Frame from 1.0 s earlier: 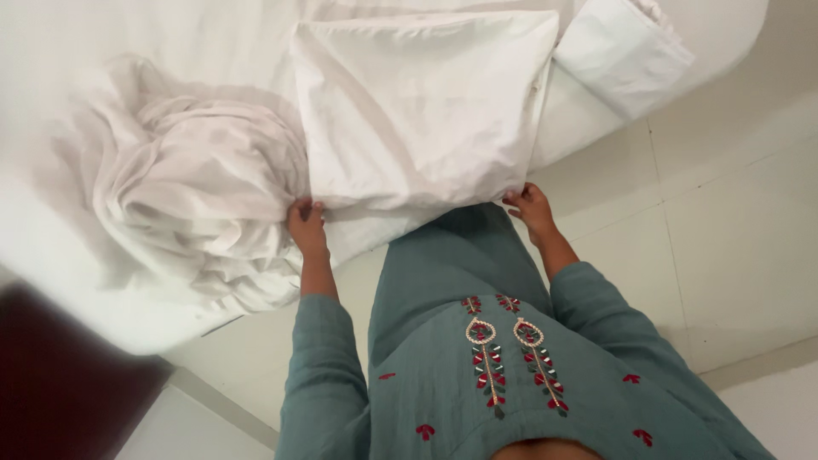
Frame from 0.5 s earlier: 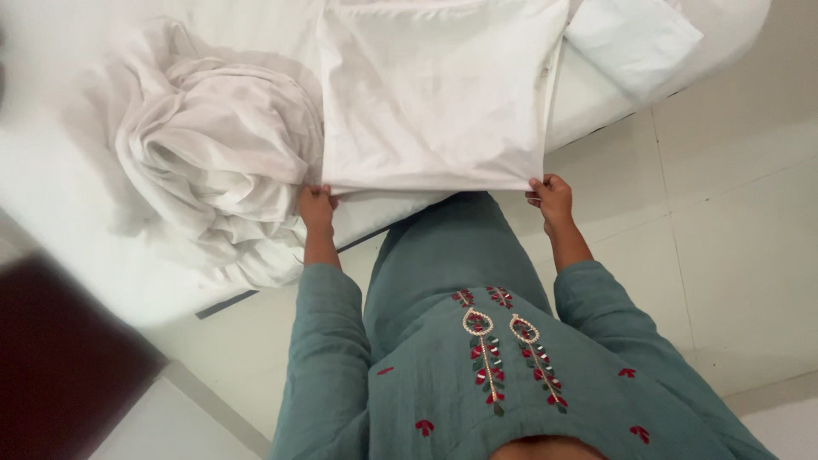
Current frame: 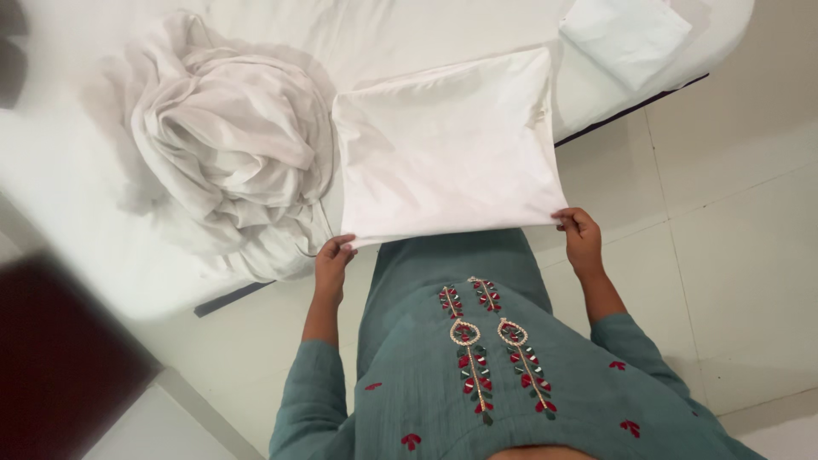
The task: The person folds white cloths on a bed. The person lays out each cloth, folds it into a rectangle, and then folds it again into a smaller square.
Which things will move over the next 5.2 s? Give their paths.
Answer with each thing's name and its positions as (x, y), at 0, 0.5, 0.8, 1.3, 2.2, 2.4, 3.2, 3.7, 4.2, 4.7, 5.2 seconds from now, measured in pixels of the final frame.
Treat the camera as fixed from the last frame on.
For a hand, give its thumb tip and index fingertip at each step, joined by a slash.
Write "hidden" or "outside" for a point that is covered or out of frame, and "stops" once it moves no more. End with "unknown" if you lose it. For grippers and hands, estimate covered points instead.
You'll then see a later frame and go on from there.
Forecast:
white pillowcase: (447, 153) (434, 121) (426, 109) (420, 114) (424, 117) (427, 113) (435, 97) (457, 96) (465, 88) (482, 87) (490, 87)
left hand: (349, 246)/(350, 238) (322, 144)/(314, 137) (315, 107)/(309, 105) (312, 120)/(294, 110) (323, 172)/(328, 173) (303, 180)/(331, 169) (354, 157)/(341, 148) (483, 136)/(479, 121) (504, 142)/(506, 111) (455, 127)/(435, 91) (459, 137)/(446, 83)
right hand: (560, 215)/(556, 213) (545, 121)/(546, 115) (525, 68)/(531, 67) (520, 72)/(534, 56) (532, 124)/(536, 119) (536, 116)/(554, 103) (408, 89)/(415, 61) (517, 89)/(483, 88) (497, 75)/(496, 47) (519, 68)/(541, 32) (451, 117)/(446, 87)

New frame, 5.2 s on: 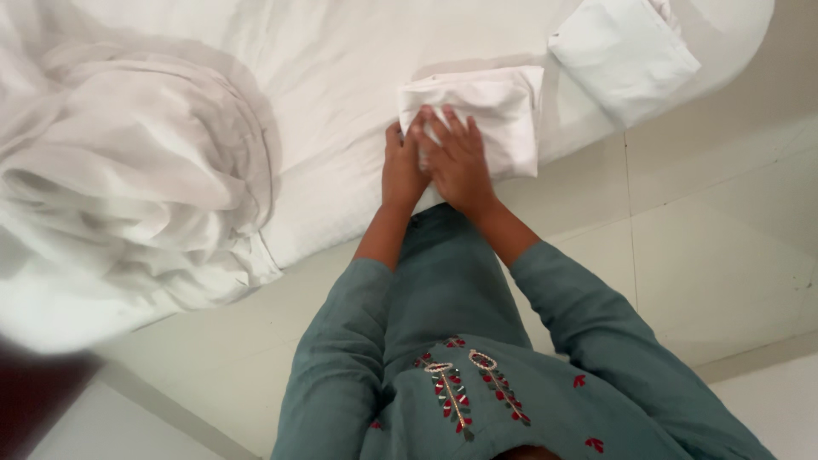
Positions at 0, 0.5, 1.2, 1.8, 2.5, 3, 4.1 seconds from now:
white pillowcase: (473, 123) (470, 128) (478, 126) (470, 128) (492, 135) (488, 136) (484, 127)
left hand: (436, 170)/(423, 113) (437, 179)/(418, 110) (441, 182)/(421, 117) (434, 185)/(423, 116) (505, 184)/(530, 133) (495, 189)/(498, 135) (469, 194)/(473, 146)
right hand: (428, 157)/(422, 126) (453, 127)/(484, 79) (462, 119)/(478, 76) (485, 158)/(502, 119) (537, 131)/(525, 112) (514, 119)/(533, 98) (457, 137)/(474, 94)

